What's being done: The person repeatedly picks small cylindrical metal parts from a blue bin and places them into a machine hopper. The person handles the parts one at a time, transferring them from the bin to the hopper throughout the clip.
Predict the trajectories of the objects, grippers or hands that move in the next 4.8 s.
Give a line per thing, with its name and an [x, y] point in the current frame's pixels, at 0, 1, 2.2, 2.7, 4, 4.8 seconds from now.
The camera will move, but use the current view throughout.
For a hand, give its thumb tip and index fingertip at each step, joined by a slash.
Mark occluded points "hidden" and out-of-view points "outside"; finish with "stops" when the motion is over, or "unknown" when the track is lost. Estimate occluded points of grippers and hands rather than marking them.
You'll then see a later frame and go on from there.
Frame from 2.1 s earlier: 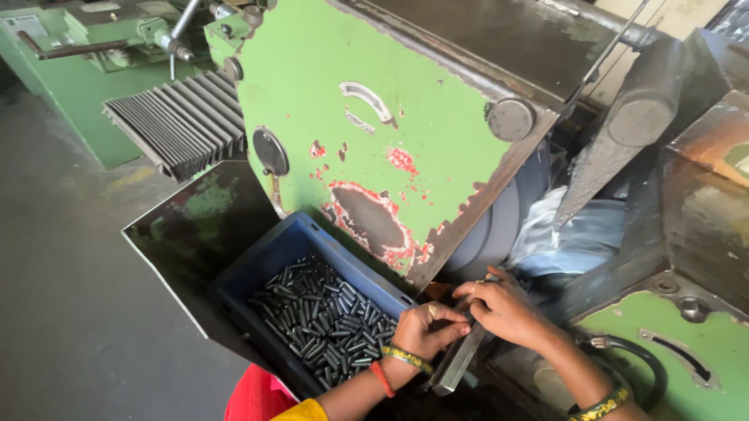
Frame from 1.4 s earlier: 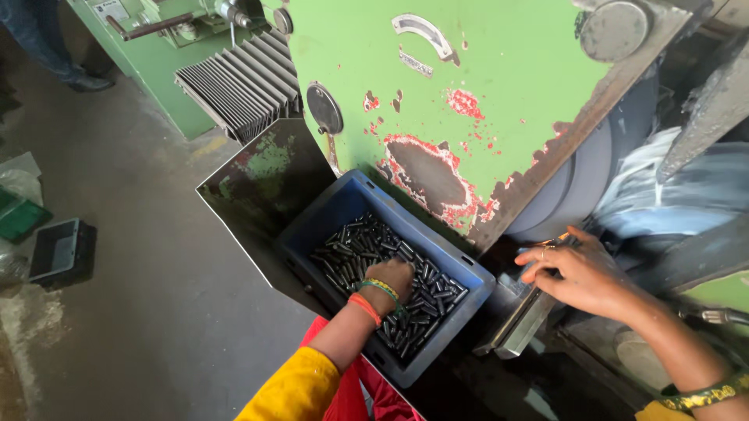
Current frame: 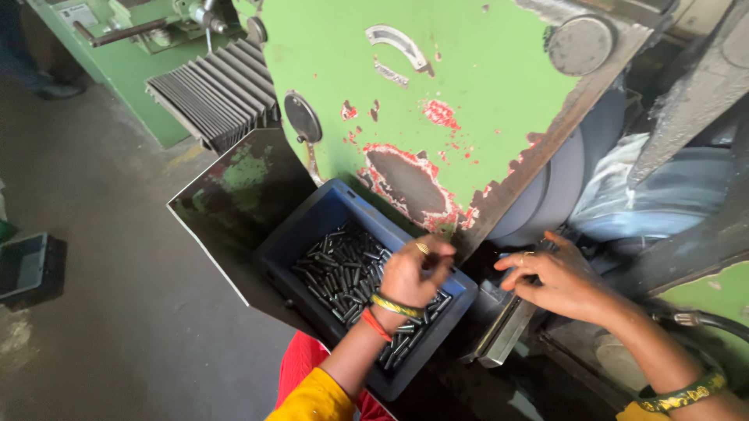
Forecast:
left hand: [444, 263]/[447, 252] [477, 292]/[480, 277] [406, 288]/[402, 277] [490, 307]/[491, 298] [382, 276]/[383, 271] [506, 297]/[513, 286]
right hand: [514, 287]/[499, 268] [517, 274]/[507, 262] [517, 279]/[502, 262] [525, 273]/[507, 263] [514, 276]/[500, 259] [512, 280]/[495, 263]

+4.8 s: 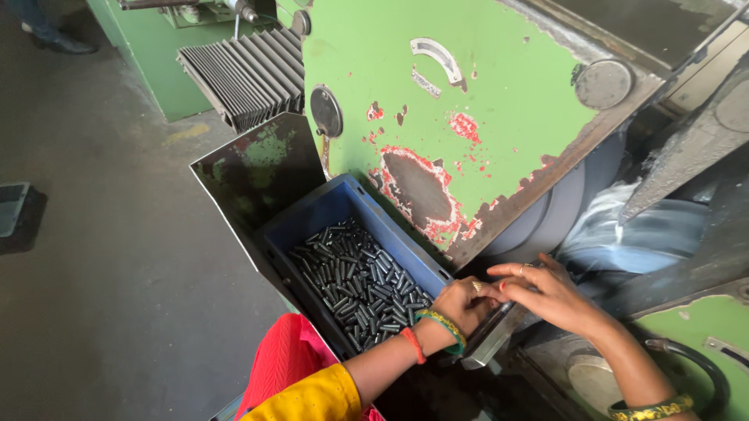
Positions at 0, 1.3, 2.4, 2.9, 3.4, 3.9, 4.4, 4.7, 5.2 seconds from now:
left hand: [496, 305]/[503, 296] [496, 315]/[495, 307] [367, 266]/[367, 266] [488, 312]/[486, 301] [473, 300]/[490, 283] [375, 269]/[377, 265] [491, 303]/[488, 291] [495, 309]/[487, 290] [506, 307]/[499, 288]
right hand: [504, 289]/[488, 273] [513, 289]/[498, 274] [504, 288]/[495, 281] [515, 286]/[506, 277] [496, 298]/[488, 286] [505, 291]/[491, 270] [518, 284]/[502, 268] [523, 270]/[506, 259] [523, 267]/[505, 259]

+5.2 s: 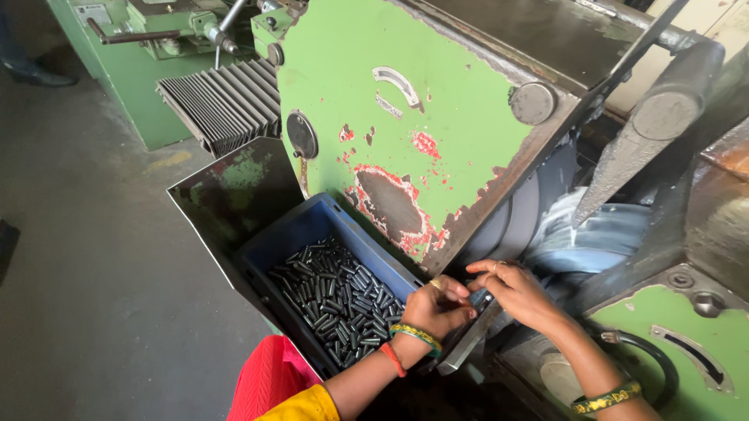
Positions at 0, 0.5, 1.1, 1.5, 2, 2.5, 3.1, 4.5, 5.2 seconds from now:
left hand: [471, 314]/[463, 296] [371, 272]/[370, 260] [377, 310]/[371, 291] [448, 315]/[455, 306] [422, 283]/[430, 270] [360, 287]/[363, 284] [359, 294]/[364, 290] [378, 299]/[381, 292] [367, 332]/[372, 326]
right hand: [484, 275]/[469, 269] [470, 298]/[458, 278] [475, 295]/[463, 280] [482, 293]/[470, 280] [468, 302]/[460, 301] [473, 298]/[463, 277] [473, 293]/[469, 285] [473, 302]/[464, 288] [469, 295]/[462, 278]

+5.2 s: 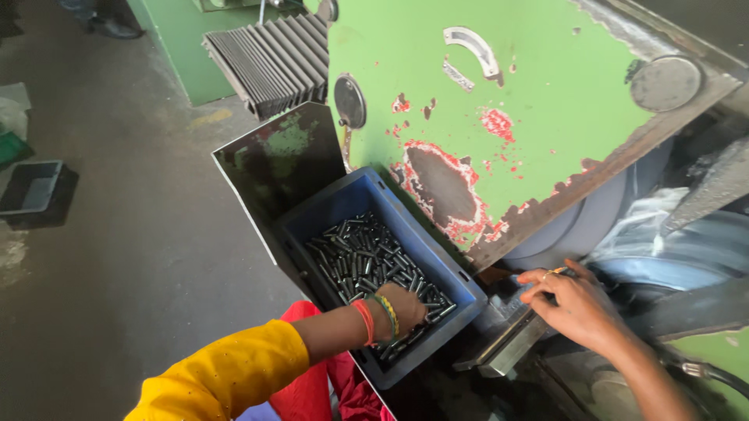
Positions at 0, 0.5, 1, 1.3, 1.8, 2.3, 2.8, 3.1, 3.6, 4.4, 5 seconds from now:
left hand: [405, 317]/[410, 310] [398, 254]/[368, 220] [408, 320]/[411, 301] [423, 313]/[425, 304] [503, 317]/[510, 307] [484, 296]/[491, 283] [398, 290]/[398, 289] [444, 292]/[446, 281] [505, 303]/[529, 293] [498, 308]/[494, 301] [473, 305]/[475, 292]
right hand: [528, 296]/[520, 276] [531, 292]/[524, 279] [533, 296]/[525, 280] [539, 297]/[534, 289] [544, 298]/[533, 283] [526, 301]/[513, 270] [532, 297]/[529, 293] [535, 291]/[528, 282] [516, 305]/[507, 286] [527, 295]/[512, 273] [515, 284]/[510, 270]

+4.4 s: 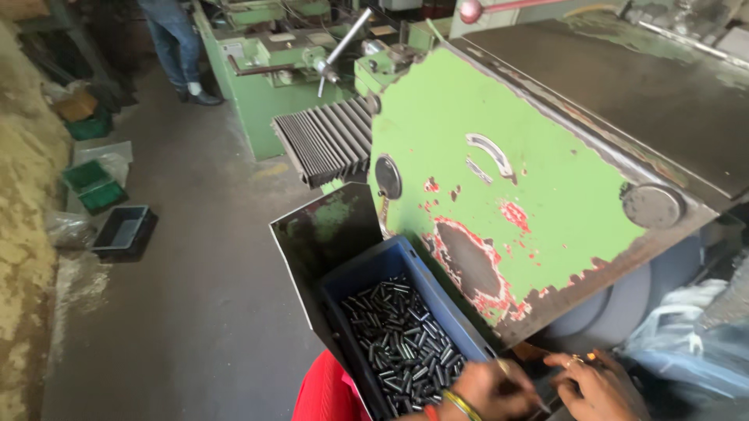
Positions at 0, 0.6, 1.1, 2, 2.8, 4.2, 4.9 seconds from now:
left hand: [527, 399]/[524, 389] [502, 389]/[505, 375] [400, 371]/[402, 369] [427, 394]/[429, 378] [542, 402]/[553, 397] [551, 408]/[568, 405] [429, 363]/[428, 358]
right hand: [564, 385]/[547, 357] [552, 368]/[546, 352] [561, 386]/[550, 369] [576, 388]/[563, 368] [559, 404]/[553, 387] [558, 402]/[549, 370] [565, 388]/[559, 369]

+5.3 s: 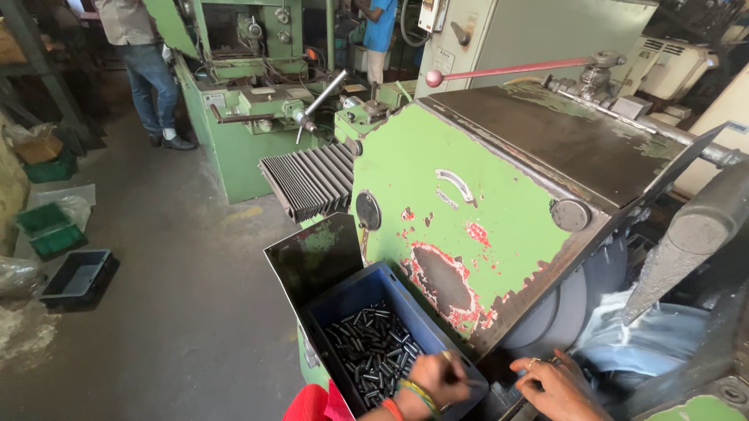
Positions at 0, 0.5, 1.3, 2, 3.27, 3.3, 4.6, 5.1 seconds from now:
left hand: [463, 389]/[456, 381] [495, 414]/[504, 402] [451, 360]/[457, 352] [434, 388]/[434, 372] [403, 365]/[404, 353] [405, 360]/[405, 353] [427, 359]/[423, 354] [413, 394]/[422, 393]
right hand: [524, 384]/[514, 365] [524, 391]/[515, 384] [516, 408]/[508, 395] [521, 398]/[507, 379] [522, 399]/[510, 376] [523, 399]/[511, 376] [518, 407]/[506, 377] [524, 403]/[508, 375]

